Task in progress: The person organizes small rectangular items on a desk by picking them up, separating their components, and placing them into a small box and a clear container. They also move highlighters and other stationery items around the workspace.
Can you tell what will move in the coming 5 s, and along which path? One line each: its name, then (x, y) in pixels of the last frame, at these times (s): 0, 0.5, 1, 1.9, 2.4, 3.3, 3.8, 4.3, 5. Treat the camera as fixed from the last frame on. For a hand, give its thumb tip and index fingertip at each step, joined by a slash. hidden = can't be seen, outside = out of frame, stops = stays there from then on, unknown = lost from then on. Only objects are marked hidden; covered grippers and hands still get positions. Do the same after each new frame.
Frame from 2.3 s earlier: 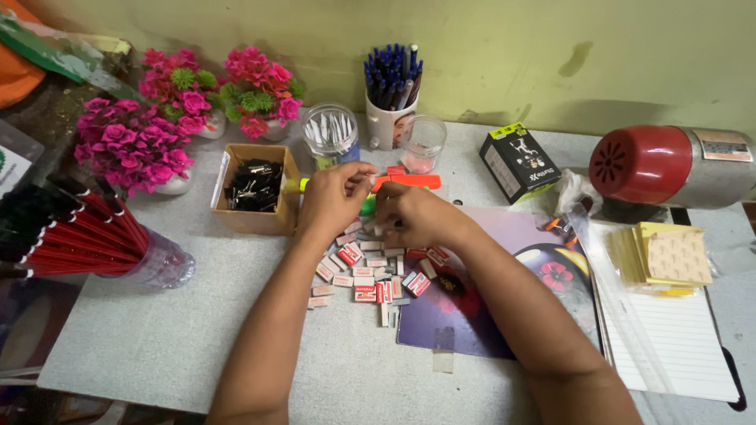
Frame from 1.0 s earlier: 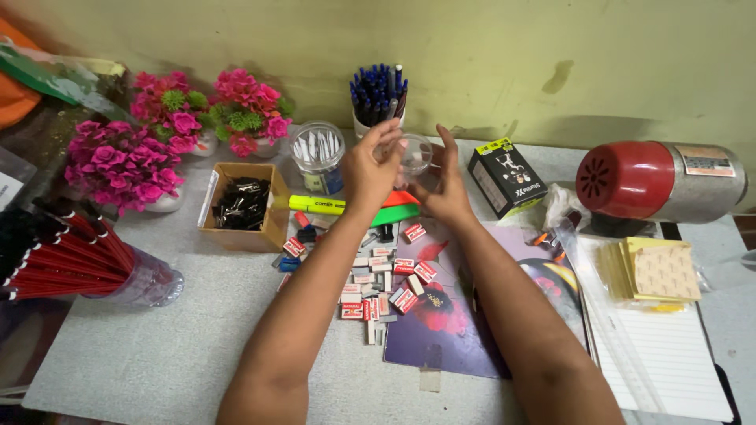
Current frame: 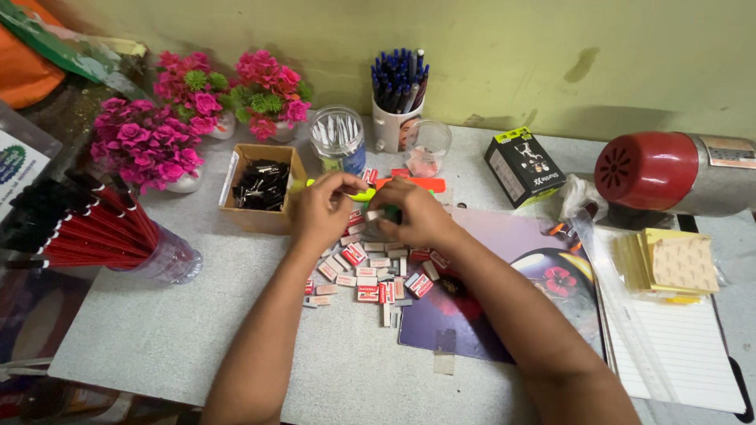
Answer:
white eraser: (374, 215) (372, 189) (416, 143) hidden hidden hidden hidden hidden hidden
left hand: (348, 195)/(363, 185) (368, 187)/(365, 165) (364, 185)/(360, 163) (332, 164)/(344, 164) (368, 196)/(367, 188) (347, 174)/(349, 163) (347, 192)/(356, 181) (425, 350)/(456, 278) (394, 226)/(405, 209)
right hand: (381, 226)/(373, 209) (379, 214)/(373, 182) (427, 153)/(429, 138) (365, 237)/(354, 224) (372, 201)/(375, 185) (373, 250)/(346, 242) (384, 233)/(366, 219) (410, 167)/(407, 159) (447, 140)/(453, 129)

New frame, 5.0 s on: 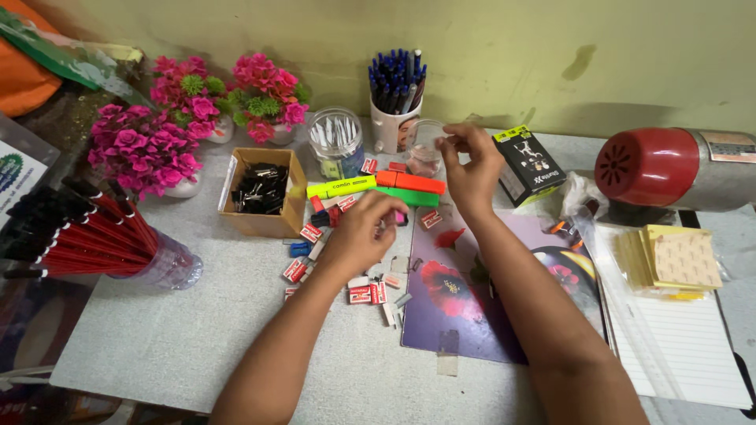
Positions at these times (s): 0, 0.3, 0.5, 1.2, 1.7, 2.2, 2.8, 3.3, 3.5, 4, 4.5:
clear plastic cup: (425, 146) (425, 146) (425, 146) (425, 146) (425, 146) (425, 146) (426, 140) (411, 154) (413, 147) stops
white eraser: hidden hidden hidden hidden hidden (366, 223) (422, 117) hidden hidden hidden hidden
white eraser: hidden hidden hidden hidden hidden hidden hidden (367, 204) (366, 195) (409, 148) hidden
left hand: (391, 227)/(402, 210) (359, 210)/(372, 178) (344, 213)/(360, 176) (337, 209)/(351, 195) (349, 220)/(360, 215) (367, 225)/(361, 217) (369, 215)/(370, 201) (367, 202)/(362, 193) (357, 195)/(356, 188) (380, 215)/(387, 200) (391, 249)/(401, 236)
right hand: (441, 140)/(447, 129) (413, 172)/(401, 165) (404, 198)/(391, 193) (383, 242)/(364, 232) (394, 219)/(384, 215) (384, 213)/(374, 206) (431, 139)/(434, 121) (406, 181)/(432, 110) (380, 200)/(384, 159) (422, 149)/(432, 135) (422, 155)/(419, 146)

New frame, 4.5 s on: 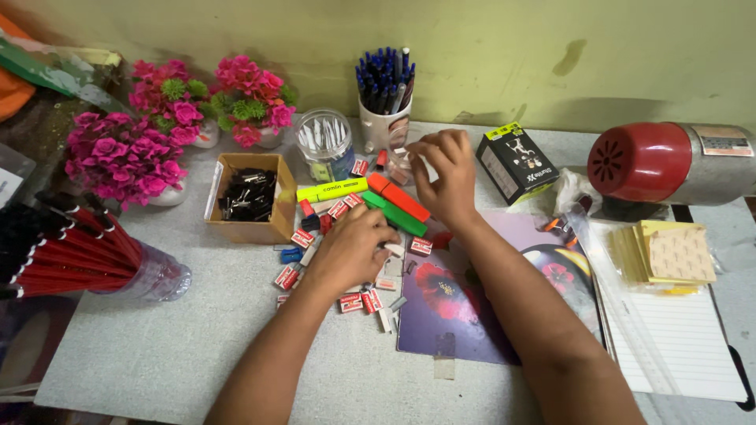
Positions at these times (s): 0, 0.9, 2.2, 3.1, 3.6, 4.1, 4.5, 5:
white eraser: hidden hidden hidden hidden (369, 208) (361, 204) (383, 162) hidden
left hand: (385, 254)/(395, 240) (352, 283)/(348, 255) (359, 228)/(359, 217) (367, 238)/(357, 213) (367, 219)/(351, 195) (357, 215)/(336, 203) (344, 214)/(326, 202) (360, 234)/(370, 225)
right hand: (416, 158)/(413, 149) (377, 250)/(365, 236) (426, 146)/(423, 140) (383, 226)/(374, 220) (374, 210)/(370, 205) (372, 212)/(368, 200) (402, 171)/(400, 160) (411, 182)/(401, 175)

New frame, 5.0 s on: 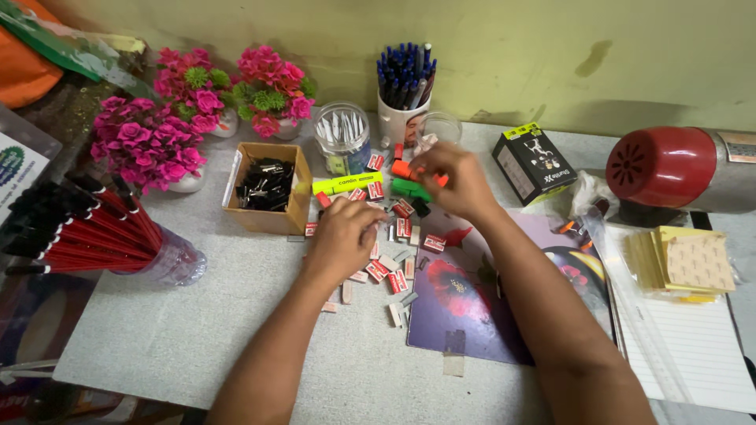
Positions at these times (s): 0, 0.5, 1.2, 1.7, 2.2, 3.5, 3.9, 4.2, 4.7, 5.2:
clear plastic cup: (437, 136) (437, 136) (437, 136) (432, 142) (412, 158) stops
left hand: (372, 226)/(381, 217) (343, 219)/(360, 207) (353, 227)/(359, 213) (378, 216)/(378, 178) (365, 235)/(371, 215) (361, 200)/(358, 194) (353, 200)/(353, 193) (338, 207)/(349, 192) (327, 186)/(339, 177) (334, 188)/(341, 180)
right hand: (424, 175)/(414, 168) (392, 257)/(366, 258) (444, 145)/(448, 142) (440, 152)/(434, 144) (429, 170)/(422, 162) (378, 209)/(372, 187) (426, 151)/(427, 142) (391, 224)/(372, 216) (364, 238)/(338, 228) (359, 239)/(345, 216)

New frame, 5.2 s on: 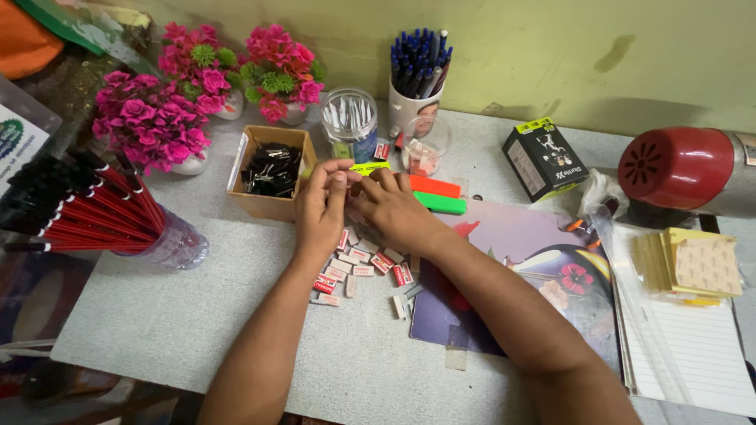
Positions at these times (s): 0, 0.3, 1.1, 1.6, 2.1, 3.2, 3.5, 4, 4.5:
left hand: (341, 174)/(348, 165) (362, 189)/(357, 172) (366, 198)/(358, 170) (345, 176)/(345, 147) (351, 182)/(356, 162) (359, 236)/(368, 207) (351, 207)/(362, 185) (348, 191)/(356, 168) (354, 194)/(358, 171)
right hand: (363, 226)/(351, 202) (386, 190)/(370, 163) (399, 180)/(385, 149) (378, 220)/(362, 206) (358, 250)/(354, 225) (436, 147)/(438, 136) (383, 235)/(364, 228) (359, 254)/(351, 240) (365, 242)/(352, 224)

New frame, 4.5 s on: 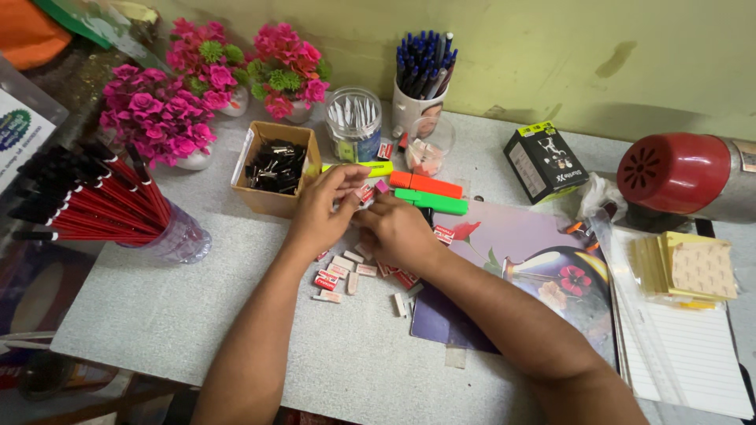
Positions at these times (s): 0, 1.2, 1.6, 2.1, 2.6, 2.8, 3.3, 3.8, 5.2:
white eraser: hidden hidden hidden hidden (392, 183) (394, 175) (423, 141) hidden hidden
left hand: (357, 191)/(362, 169) (376, 197)/(375, 190) (425, 253)/(426, 232) (409, 240)/(414, 223) (369, 183)/(384, 175) (368, 183)/(379, 173) (397, 301)/(420, 260) (401, 258)/(417, 246) (349, 191)/(372, 174)
right hand: (367, 240)/(355, 222) (448, 139)/(452, 124) (460, 136)/(456, 129) (444, 151)/(437, 143) (406, 198)/(396, 174) (401, 185)/(396, 167) (437, 146)/(431, 133) (428, 154)/(420, 146) (415, 173)/(407, 164)

